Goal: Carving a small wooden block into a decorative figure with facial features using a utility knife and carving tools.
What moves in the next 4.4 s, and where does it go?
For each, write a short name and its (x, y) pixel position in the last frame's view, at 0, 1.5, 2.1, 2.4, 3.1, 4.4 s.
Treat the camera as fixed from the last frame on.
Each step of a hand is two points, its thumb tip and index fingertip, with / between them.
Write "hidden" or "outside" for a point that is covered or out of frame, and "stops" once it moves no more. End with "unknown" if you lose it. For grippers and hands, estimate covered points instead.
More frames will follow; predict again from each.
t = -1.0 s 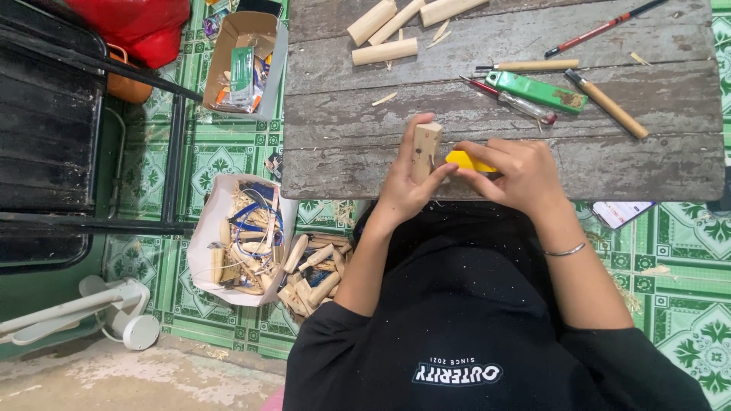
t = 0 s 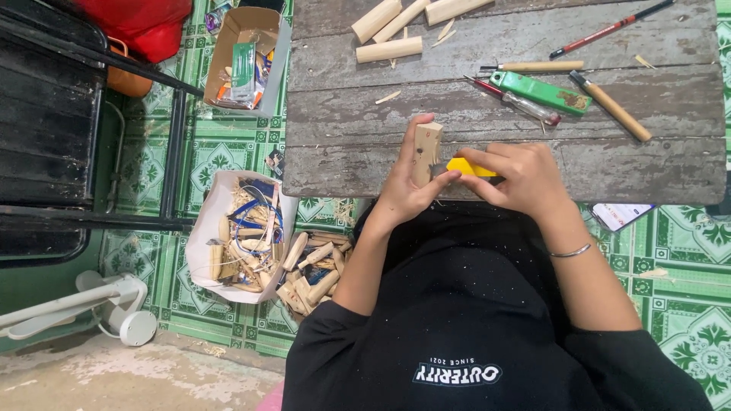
yellow utility knife: (466, 168) (464, 173) (463, 170) (464, 167) (465, 169) (501, 132)
left hand: (458, 173)/(425, 108) (458, 178)/(417, 103) (458, 177)/(421, 110) (455, 171)/(423, 113) (455, 175)/(405, 104) (407, 155)/(381, 113)
right hand: (460, 177)/(461, 155) (458, 182)/(460, 161) (459, 181)/(459, 159) (457, 178)/(458, 156) (454, 183)/(458, 158) (487, 137)/(499, 121)

